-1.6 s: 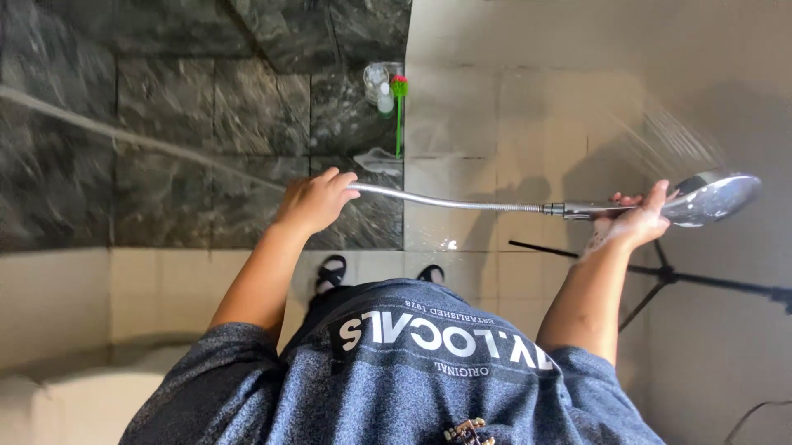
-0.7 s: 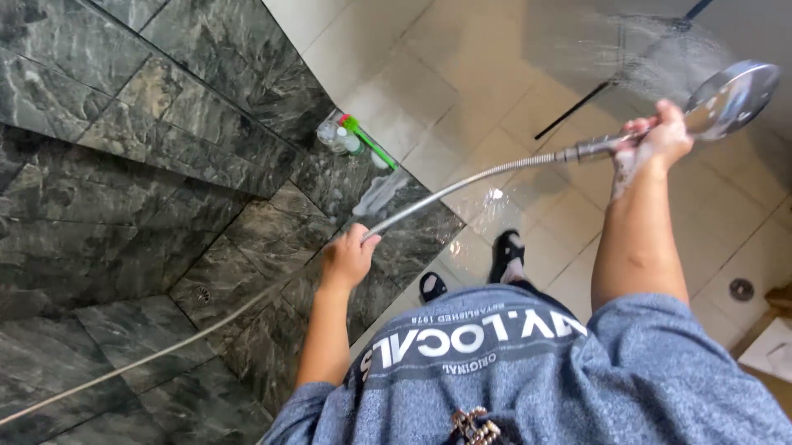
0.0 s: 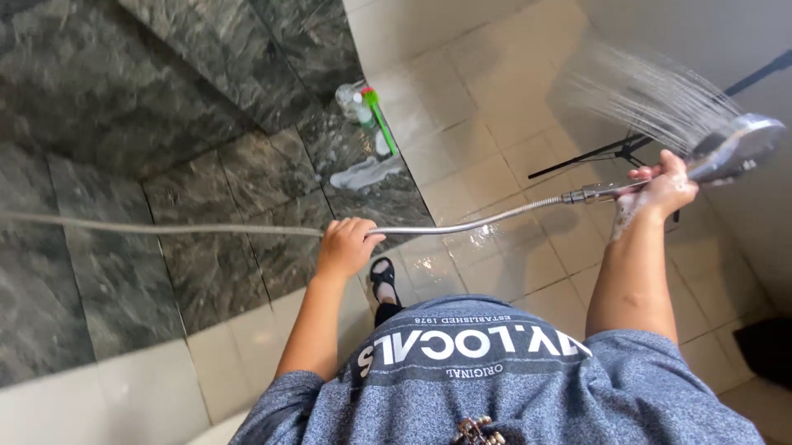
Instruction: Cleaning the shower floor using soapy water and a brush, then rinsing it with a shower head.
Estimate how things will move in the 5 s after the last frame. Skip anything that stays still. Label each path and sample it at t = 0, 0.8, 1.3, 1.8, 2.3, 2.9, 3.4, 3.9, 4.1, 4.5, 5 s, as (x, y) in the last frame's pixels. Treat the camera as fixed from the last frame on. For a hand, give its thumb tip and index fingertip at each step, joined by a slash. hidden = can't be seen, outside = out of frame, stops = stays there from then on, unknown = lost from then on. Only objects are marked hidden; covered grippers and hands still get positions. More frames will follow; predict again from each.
chrome handheld shower head: (718, 156) (660, 152) (599, 148) (565, 159) (564, 173) (660, 191) (719, 113) (671, 29) (647, 30) (644, 53) (622, 48)
flexible metal shower hose: (303, 231) (301, 260) (268, 261) (238, 242) (224, 234) (250, 222) (325, 166) (332, 149) (315, 153) (317, 148) (310, 162)
left hand: (383, 236)/(372, 230) (373, 255)/(361, 249) (337, 254)/(326, 248) (302, 242)/(293, 237) (290, 232)/(282, 224) (322, 218)/(316, 211) (400, 158)/(391, 153) (401, 137)/(395, 129) (389, 142)/(383, 135) (393, 139)/(387, 130) (378, 155)/(371, 145)
right hand: (667, 154)/(666, 160) (620, 157)/(623, 166) (569, 157)/(571, 162) (534, 172)/(537, 178) (523, 172)/(528, 179) (627, 167)/(614, 175) (685, 97)/(666, 113) (635, 28)/(623, 46) (610, 35)/(606, 51) (608, 53)/(603, 67) (589, 56)/(587, 65)

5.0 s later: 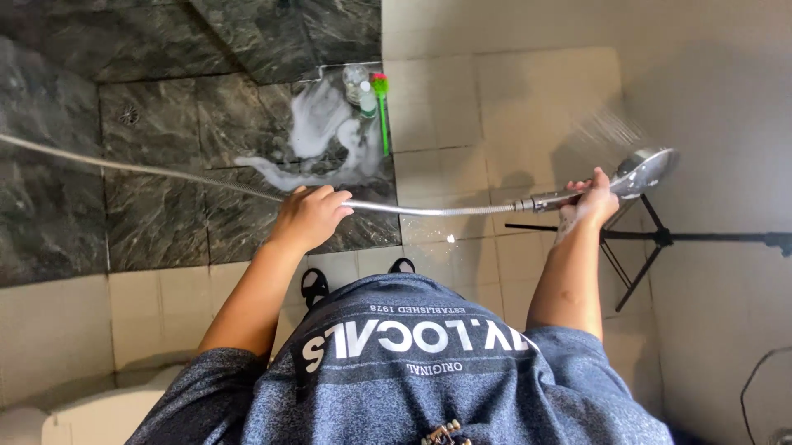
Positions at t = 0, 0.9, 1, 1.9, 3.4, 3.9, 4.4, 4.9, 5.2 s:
chrome handheld shower head: (634, 178) (601, 144) (595, 136) (545, 101) (528, 289) (550, 324) (533, 310) (548, 314) (591, 353)
flexible metal shower hose: (272, 198) (245, 207) (244, 203) (221, 216) (147, 276) (205, 362) (168, 411) (179, 400) (210, 383)
left hand: (350, 210)/(347, 196) (319, 215)/(312, 202) (317, 214)/(310, 201) (298, 231)/(291, 219) (222, 313)/(220, 299) (279, 392)/(271, 380) (248, 424)/(231, 411) (259, 418)/(241, 404) (287, 407)/(273, 391)
right hand: (601, 169)/(595, 177) (571, 134)/(565, 141) (563, 135)/(562, 140) (514, 111)/(516, 115) (502, 281)/(501, 287) (515, 316)/(511, 320) (498, 303)/(500, 310) (511, 311)/(512, 314) (553, 335)/(549, 344)

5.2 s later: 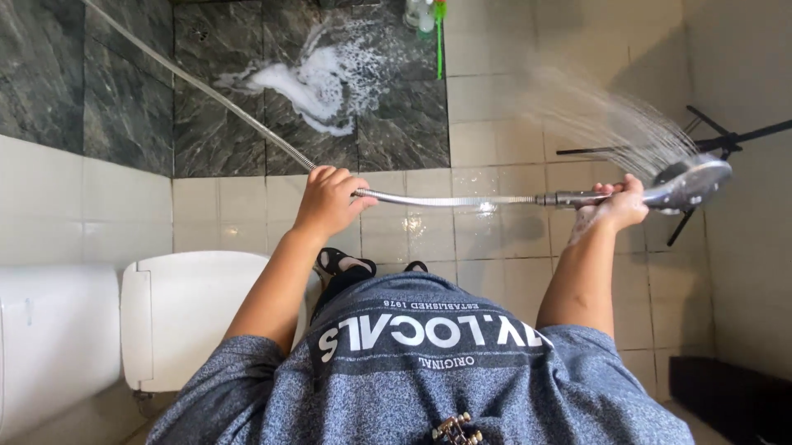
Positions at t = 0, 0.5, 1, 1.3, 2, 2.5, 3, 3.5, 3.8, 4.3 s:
chrome handheld shower head: (674, 187) (711, 217) (735, 145) (680, 127) (554, 66) (570, 110) (499, 136) (515, 129) (479, 125) (406, 135)
flexible metal shower hose: (309, 167) (328, 141) (322, 133) (288, 130) (243, 158) (275, 162) (266, 200) (310, 176) (308, 148) (185, 109)
left hand: (376, 204)/(363, 190) (408, 182)/(394, 171) (408, 163)/(391, 156) (378, 149)/(359, 147) (291, 172)/(280, 166) (309, 183)/(303, 176) (293, 218)/(290, 209) (407, 210)/(398, 199) (418, 185)/(404, 171) (345, 181)/(327, 172)
right hand: (632, 177)/(626, 188) (677, 192)/(668, 199) (691, 135)/(679, 149) (634, 123)/(631, 133) (515, 73)/(518, 78) (540, 113)/(538, 122) (479, 147)/(481, 152) (501, 128)/(492, 145) (458, 127)/(450, 141) (413, 50)/(407, 49)

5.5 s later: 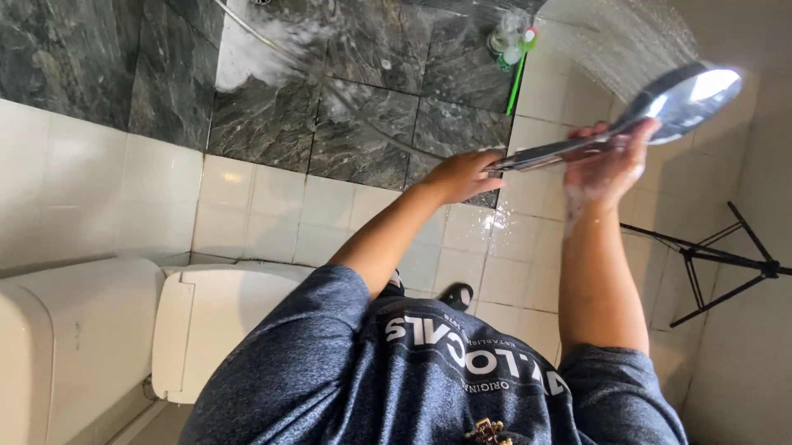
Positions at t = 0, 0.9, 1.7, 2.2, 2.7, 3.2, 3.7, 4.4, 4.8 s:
chrome handheld shower head: (666, 111) (652, 168) (682, 180) (701, 163) (633, 124) (354, 142) (274, 219) (285, 114) outside
flexible metal shower hose: (340, 99) (365, 215) (382, 221) (371, 224) (335, 241) (239, 170) (309, 20) (184, 84) outside
left hand: (502, 183)/(494, 166) (404, 229)/(386, 220) (419, 236)/(403, 224) (410, 237)/(393, 226) (376, 248)/(358, 237) (322, 264)/(312, 253) (169, 198)/(197, 168) (144, 119)/(108, 116) (100, 46)/(23, 17)
right hand: (659, 126)/(627, 116) (665, 171)/(634, 174) (691, 187)/(665, 183) (713, 171)/(680, 162) (646, 128)/(614, 131) (364, 176)/(370, 133) (301, 234)/(271, 191) (311, 127)/(294, 86) outside

